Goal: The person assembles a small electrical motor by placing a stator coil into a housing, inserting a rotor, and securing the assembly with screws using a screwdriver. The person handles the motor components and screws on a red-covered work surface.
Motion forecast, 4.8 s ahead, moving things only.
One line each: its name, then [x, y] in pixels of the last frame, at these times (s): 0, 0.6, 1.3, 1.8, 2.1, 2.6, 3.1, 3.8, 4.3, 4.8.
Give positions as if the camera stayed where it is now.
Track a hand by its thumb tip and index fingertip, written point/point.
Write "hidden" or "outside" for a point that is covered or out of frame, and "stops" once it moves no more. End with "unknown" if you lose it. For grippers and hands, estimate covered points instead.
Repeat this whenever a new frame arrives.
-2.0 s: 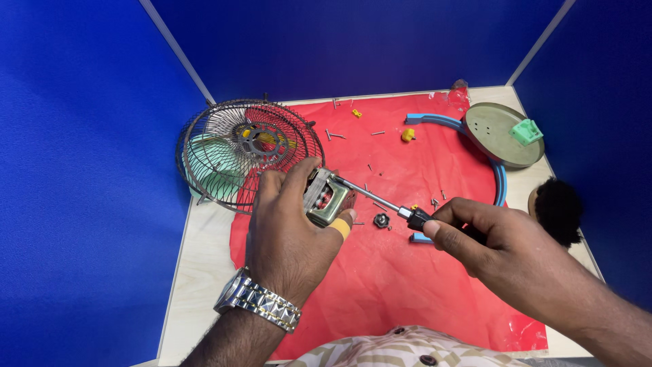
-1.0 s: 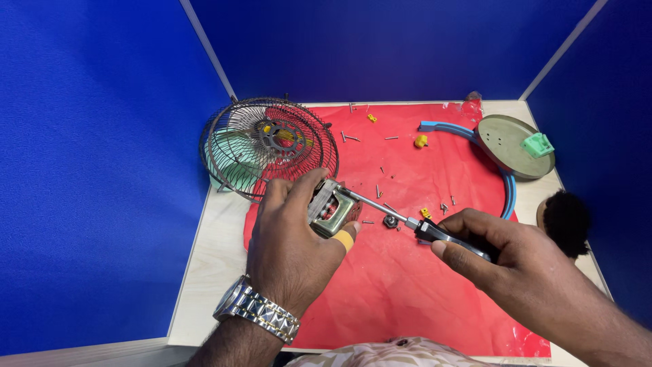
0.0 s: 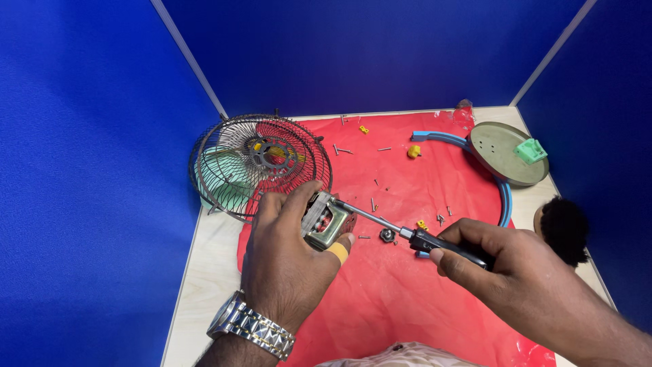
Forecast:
right hand: [445, 266]/[445, 269] [434, 272]/[444, 259] [431, 264]/[437, 257] [441, 263]/[444, 258] [435, 269]/[449, 256] stops

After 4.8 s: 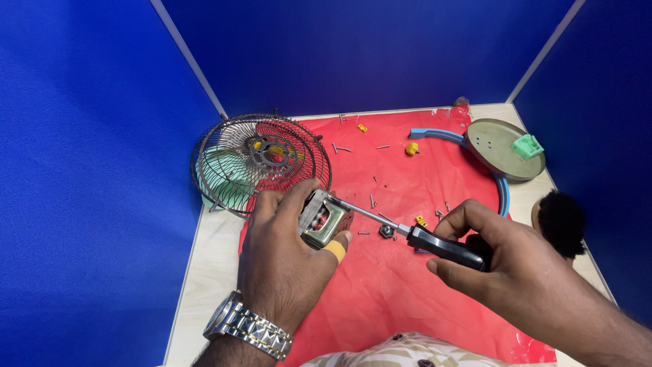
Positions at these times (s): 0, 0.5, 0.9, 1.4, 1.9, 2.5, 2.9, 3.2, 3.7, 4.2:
right hand: [432, 266]/[447, 252] [433, 265]/[447, 253] [429, 265]/[440, 252] [432, 265]/[443, 254] [434, 264]/[443, 257] [432, 269]/[449, 254] [440, 254]/[443, 261] [431, 261]/[445, 243] stops

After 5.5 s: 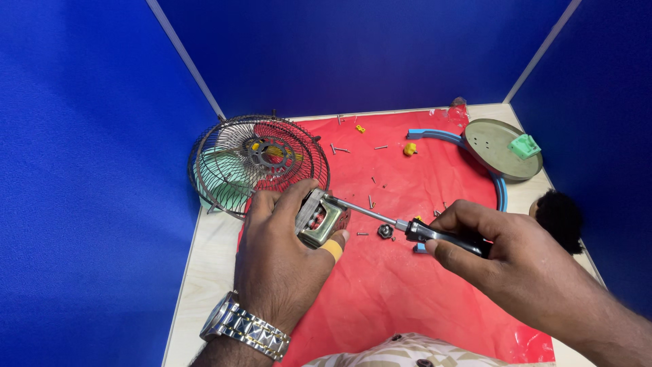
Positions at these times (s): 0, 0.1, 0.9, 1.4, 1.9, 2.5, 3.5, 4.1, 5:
right hand: [436, 250]/[434, 249] [444, 244]/[442, 259] [433, 268]/[450, 247] [431, 264]/[441, 250] [436, 250]/[442, 259] [438, 246]/[441, 249] [433, 261]/[443, 252] [431, 267]/[435, 247] [436, 257]/[446, 240]

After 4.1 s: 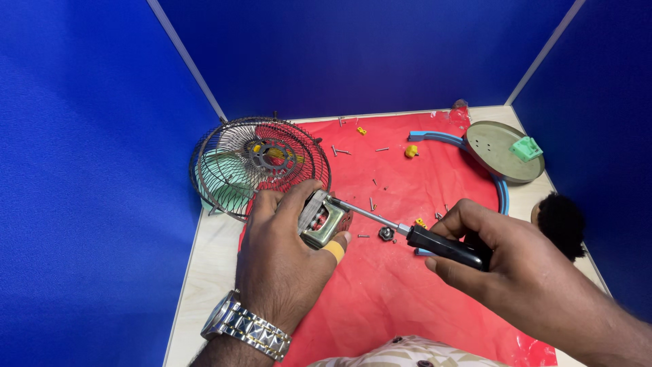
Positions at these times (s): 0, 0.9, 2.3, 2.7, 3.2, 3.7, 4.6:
metal fan motor: [324, 219] [325, 216] [339, 214] [345, 218] [345, 221] [348, 214] [361, 223]
black-handled screwdriver: [416, 236] [417, 232] [422, 244] [433, 237] [430, 245] [441, 231] [464, 207]
left hand: [343, 240]/[314, 179] [347, 233]/[317, 175] [355, 238]/[335, 181] [360, 240]/[338, 188] [360, 243]/[339, 187] [363, 238]/[338, 184] [385, 245]/[341, 169]
right hand: [432, 268]/[436, 249] [436, 259]/[447, 241] [441, 259]/[449, 259] [445, 263]/[453, 241] [439, 269]/[447, 253] [456, 257]/[459, 242] [431, 228]/[452, 242]

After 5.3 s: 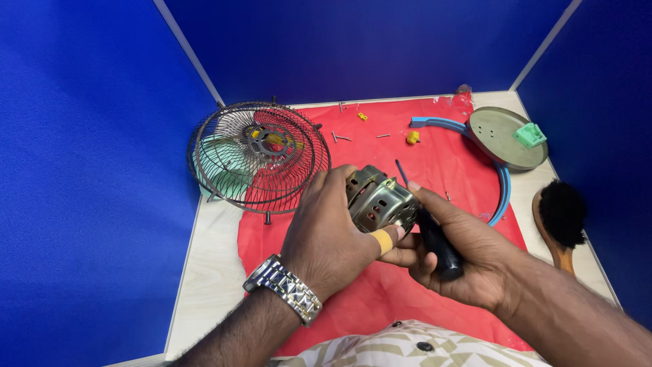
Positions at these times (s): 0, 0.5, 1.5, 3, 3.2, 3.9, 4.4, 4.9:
metal fan motor: [380, 201] [350, 236] [356, 248] [357, 263] stops
black-handled screwdriver: [425, 219] [428, 217] [388, 198] [420, 211] [424, 210] [414, 204] [414, 203] [417, 228]
long silver screw: [343, 138] [343, 138] [343, 138] [343, 138] [343, 138] [320, 136] [348, 173] [397, 239]
left hand: [395, 234]/[350, 172] [358, 255]/[328, 222] [368, 250]/[335, 212] [382, 216]/[387, 216] [380, 209]/[380, 209] [303, 138]/[305, 133] [329, 170]/[328, 165] [387, 241]/[393, 233]
right hand: [417, 187]/[399, 216] [420, 228]/[420, 235] [384, 214]/[392, 215] [402, 220]/[398, 229] [406, 220]/[405, 227] [398, 211]/[398, 218] [397, 207]/[398, 218] [402, 230]/[403, 250]

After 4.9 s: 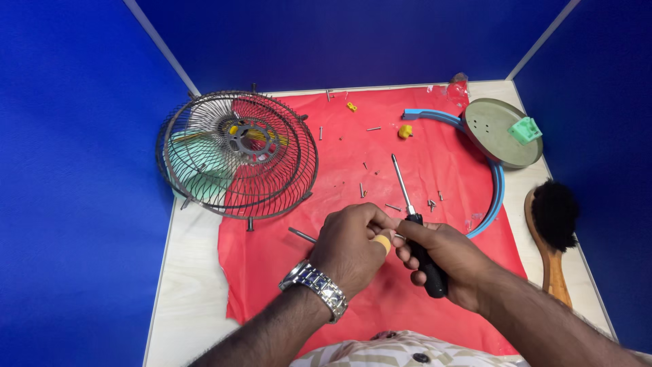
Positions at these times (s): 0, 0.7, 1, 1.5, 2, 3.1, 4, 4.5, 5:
black-handled screwdriver: [415, 223] [420, 223] [420, 225] [405, 233] [403, 225] [398, 217] [388, 218] [379, 217] [373, 216]
long silver screw: [397, 236] [399, 235] [392, 238] [381, 243] [373, 241] [376, 231] hidden hidden hidden
left hand: [383, 237]/[390, 228] [386, 228]/[386, 227] [382, 229]/[381, 231] [375, 233]/[374, 239] [366, 232]/[365, 250] [369, 222]/[367, 237] [339, 221]/[334, 224] [341, 226]/[339, 228] [342, 227]/[339, 230]
right hand: [399, 224]/[399, 245] [406, 220]/[396, 240] [397, 235]/[394, 240] [392, 237]/[380, 254] [381, 244]/[376, 241] [382, 227]/[379, 235] [374, 235]/[378, 239] [367, 235]/[371, 239] [364, 236]/[378, 239]

